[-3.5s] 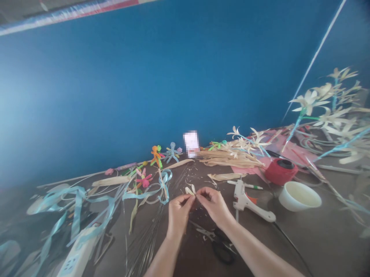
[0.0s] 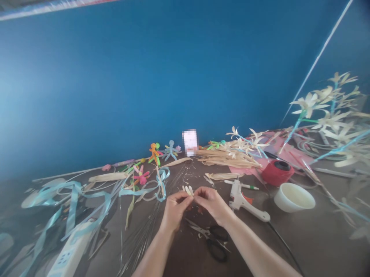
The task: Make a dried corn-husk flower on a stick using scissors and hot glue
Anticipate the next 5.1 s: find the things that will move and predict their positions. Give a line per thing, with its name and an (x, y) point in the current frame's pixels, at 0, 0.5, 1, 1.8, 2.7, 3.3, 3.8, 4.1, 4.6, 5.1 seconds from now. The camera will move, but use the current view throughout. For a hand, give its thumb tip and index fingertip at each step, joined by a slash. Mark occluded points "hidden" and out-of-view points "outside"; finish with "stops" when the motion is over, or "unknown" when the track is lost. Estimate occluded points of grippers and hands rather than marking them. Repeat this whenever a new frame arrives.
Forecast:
small corn-husk flower: (188, 192) (190, 191) (192, 193) (191, 194) (191, 193) (192, 194) (194, 195) (195, 197) (194, 196) (189, 193)
left hand: (193, 197)/(194, 200) (192, 199)/(195, 201) (194, 201)/(196, 204) (193, 200)/(194, 203) (193, 200)/(194, 203) (193, 200)/(195, 203) (195, 203)/(196, 206) (196, 205)/(199, 208) (196, 204)/(198, 208) (191, 198)/(192, 201)
right hand: (195, 197)/(195, 199) (196, 198)/(197, 201) (197, 199)/(201, 204) (199, 200)/(197, 201) (199, 201)/(198, 204) (198, 201)/(198, 204) (201, 201)/(199, 206) (204, 204)/(201, 208) (203, 204)/(201, 208) (202, 201)/(204, 206)

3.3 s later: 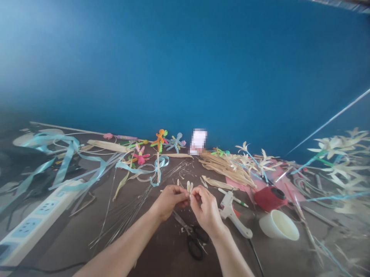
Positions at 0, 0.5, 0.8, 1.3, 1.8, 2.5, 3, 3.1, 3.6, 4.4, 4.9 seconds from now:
small corn-husk flower: (190, 189) (191, 190) (191, 192) (191, 191) (188, 186) (185, 181) (191, 188) (191, 188) (189, 187) (192, 196) (186, 184)
left hand: (190, 194)/(189, 198) (190, 197)/(190, 201) (190, 200)/(191, 204) (191, 199)/(191, 203) (189, 192)/(188, 195) (186, 187)/(188, 189) (192, 194)/(192, 196) (191, 194)/(191, 195) (189, 193)/(188, 195) (194, 201)/(193, 203) (188, 191)/(186, 195)
right hand: (195, 196)/(194, 199) (197, 198)/(193, 201) (198, 201)/(194, 204) (197, 201)/(195, 204) (198, 198)/(200, 203) (233, 215)/(233, 207) (202, 196)/(200, 193) (197, 196)/(195, 194) (192, 195)/(191, 199) (194, 202)/(192, 205) (233, 219)/(236, 204)

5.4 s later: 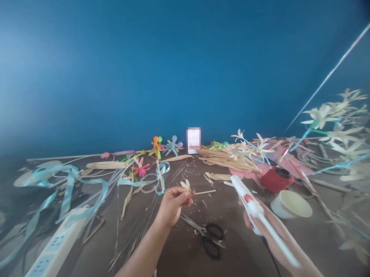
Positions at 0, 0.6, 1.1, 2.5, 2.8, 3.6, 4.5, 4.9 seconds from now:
white hot glue gun: (251, 204) (224, 216) (224, 215) (224, 214) (225, 214) (227, 216) (225, 220) (216, 233)
right hand: (254, 212)/(244, 204) (229, 230)/(218, 219) (229, 231)/(217, 227) (230, 228)/(219, 231) (231, 229)/(219, 230) (232, 230)/(220, 231) (230, 238)/(220, 228) (225, 242)/(216, 225)

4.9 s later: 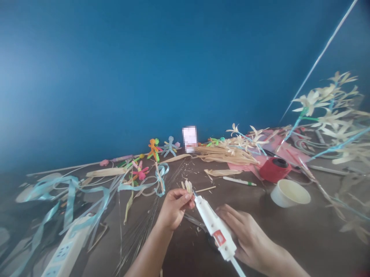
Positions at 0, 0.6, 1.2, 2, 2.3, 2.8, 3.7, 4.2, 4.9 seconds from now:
white hot glue gun: (216, 229) (214, 235) (237, 196) stops
right hand: (224, 236)/(216, 220) (234, 238)/(216, 224) (246, 205)/(242, 195) (195, 195)/(193, 194) (193, 198)/(193, 199) (193, 195)/(191, 198) (196, 198)/(198, 200) (196, 199)/(197, 199) (195, 194)/(195, 194)

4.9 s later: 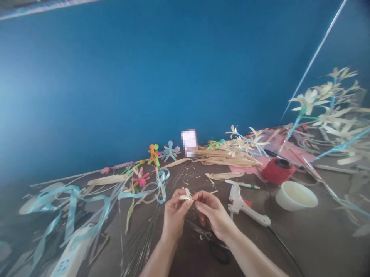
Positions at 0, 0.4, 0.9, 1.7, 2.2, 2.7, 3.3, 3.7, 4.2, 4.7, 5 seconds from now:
white hot glue gun: (239, 201) (239, 201) (239, 201) (238, 199) (225, 219) (222, 219) (223, 219) (228, 218) stops
right hand: (196, 201)/(195, 201) (196, 200)/(198, 205) (197, 201)/(198, 205) (248, 210)/(243, 199) (238, 238)/(228, 244) (237, 236)/(233, 247) (239, 236)/(231, 244) (239, 236)/(226, 241) (238, 233)/(221, 233) (239, 234)/(222, 233) (240, 237)/(245, 270)

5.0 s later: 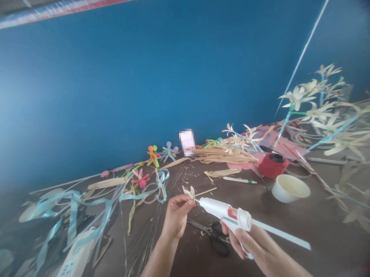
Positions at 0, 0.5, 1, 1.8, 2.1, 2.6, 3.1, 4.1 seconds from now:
white hot glue gun: (227, 213) (228, 214) (227, 214) (227, 214) (228, 214) (233, 200) (235, 192) (236, 193)
right hand: (237, 229)/(243, 259) (236, 229)/(228, 236) (236, 232)/(231, 240) (237, 232)/(229, 236) (238, 232)/(230, 240) (247, 215)/(241, 203) (238, 199)/(236, 184) (200, 199)/(192, 195)

